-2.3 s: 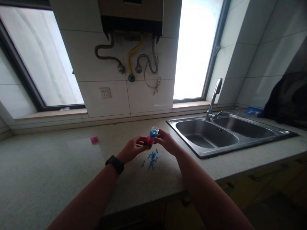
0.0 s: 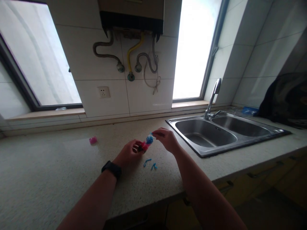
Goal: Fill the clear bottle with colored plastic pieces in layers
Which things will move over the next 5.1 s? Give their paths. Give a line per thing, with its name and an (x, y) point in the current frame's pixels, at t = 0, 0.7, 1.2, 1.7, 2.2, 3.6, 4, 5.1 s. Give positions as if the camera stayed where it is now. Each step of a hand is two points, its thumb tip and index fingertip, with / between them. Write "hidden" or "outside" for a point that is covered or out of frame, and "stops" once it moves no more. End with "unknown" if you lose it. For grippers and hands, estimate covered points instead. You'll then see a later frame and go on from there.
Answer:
clear bottle with colored layers: (146, 144) (146, 144) (146, 145) (146, 145) (147, 144) (150, 141) (155, 138) (156, 138)
left hand: (144, 152)/(143, 145) (144, 152)/(143, 145) (144, 152)/(143, 145) (145, 152)/(143, 145) (146, 152)/(144, 145) (150, 148)/(148, 141) (145, 156)/(144, 156) (149, 163)/(147, 160)

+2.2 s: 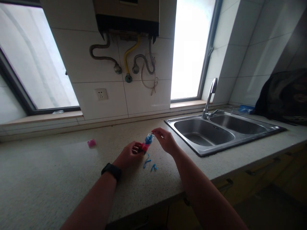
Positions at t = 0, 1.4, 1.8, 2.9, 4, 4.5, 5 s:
clear bottle with colored layers: (146, 145) (148, 142) (154, 139) stops
bunch of blue plastic pieces: (150, 166) (150, 166) (150, 166) (151, 165) (154, 167) (155, 165) (159, 172)
left hand: (145, 153)/(143, 146) (149, 149)/(146, 143) (144, 157)/(143, 157) (148, 164)/(147, 161) (153, 171)/(150, 165) (150, 166)/(150, 165) (157, 171)/(155, 169)
right hand: (154, 133)/(152, 133) (149, 141)/(150, 136) (154, 136)/(156, 134) stops

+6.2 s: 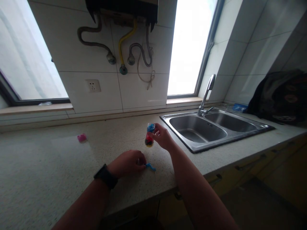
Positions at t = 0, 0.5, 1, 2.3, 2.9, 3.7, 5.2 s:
bunch of blue plastic pieces: (150, 167) (153, 167) (156, 166) (147, 131) (147, 132) (148, 132) hidden
left hand: (145, 167)/(145, 165) (151, 166)/(151, 164) (152, 167)/(153, 166) (147, 129)/(145, 131) (146, 132)/(148, 132) (146, 132)/(148, 132) (147, 146)/(147, 139)
right hand: (148, 133)/(150, 130) (149, 133)/(151, 130) (150, 132)/(152, 129) (145, 141)/(146, 132) (145, 140)/(146, 133) (145, 140)/(146, 133) (154, 131)/(152, 132)

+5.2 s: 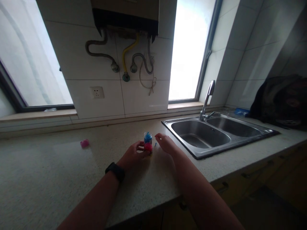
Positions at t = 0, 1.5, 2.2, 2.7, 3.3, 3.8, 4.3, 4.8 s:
clear bottle with colored layers: (148, 146) (148, 145) (147, 145) (148, 147) (148, 145) (155, 139) stops
left hand: (150, 152)/(149, 145) (149, 153)/(147, 143) (150, 153)/(148, 143) (150, 154)/(149, 144) (150, 151)/(150, 143) (143, 149)/(142, 140) (136, 148)/(137, 144) (120, 150)/(122, 148)
right hand: (156, 137)/(154, 138) (157, 130)/(154, 131) (157, 132)/(152, 137) (156, 133)/(149, 138) (148, 145)/(149, 138) (153, 139)/(155, 136) (153, 145)/(155, 137) (153, 145)/(155, 139)

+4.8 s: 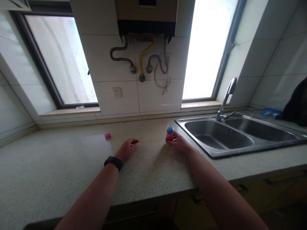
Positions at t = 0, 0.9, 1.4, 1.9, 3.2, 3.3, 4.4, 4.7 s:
clear bottle with colored layers: (169, 135) (141, 147) stops
pink bottle cap: (108, 136) (108, 136) (108, 136) (108, 136) (139, 130) (141, 130) (142, 136) (141, 136)
left hand: (138, 144)/(139, 142) (140, 149)/(140, 144) (133, 144)/(134, 139) (110, 135)/(104, 130) (141, 133)/(130, 119) (142, 135)/(132, 121) (146, 151)/(148, 147) (146, 151)/(148, 147)
right hand: (167, 142)/(169, 136) (142, 158)/(141, 146) (146, 155)/(146, 144) (149, 144)/(148, 140) (139, 131)/(139, 126) (141, 130)/(141, 127) (141, 137)/(145, 134) (151, 126)/(141, 126)

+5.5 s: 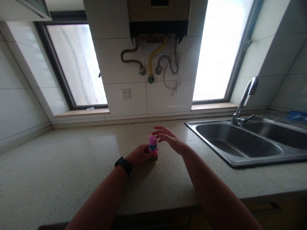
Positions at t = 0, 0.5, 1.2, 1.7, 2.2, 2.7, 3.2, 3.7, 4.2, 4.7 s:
clear bottle with colored layers: (153, 151) (153, 150) (154, 151) (153, 150) (155, 148) (156, 148) (156, 145) (155, 146) (158, 143) (153, 140)
pink bottle cap: (153, 140) (153, 140) (152, 140) (153, 140) (155, 134) (157, 132) (156, 132) (153, 138) (161, 130) (159, 128)
left hand: (157, 156)/(158, 152) (157, 156)/(159, 152) (157, 156)/(157, 153) (157, 156)/(156, 153) (153, 145)/(158, 152) (153, 147)/(158, 150) (153, 146)/(159, 146) (152, 148)/(158, 145) (154, 151)/(158, 148) (148, 143)/(158, 149)
right hand: (159, 135)/(154, 130) (157, 139)/(152, 132) (153, 144)/(150, 139) (151, 145)/(152, 140) (155, 135)/(155, 136) (159, 130)/(154, 132) (156, 136)/(156, 131) (152, 143)/(153, 134) (161, 129)/(160, 129) (161, 130)/(161, 131)

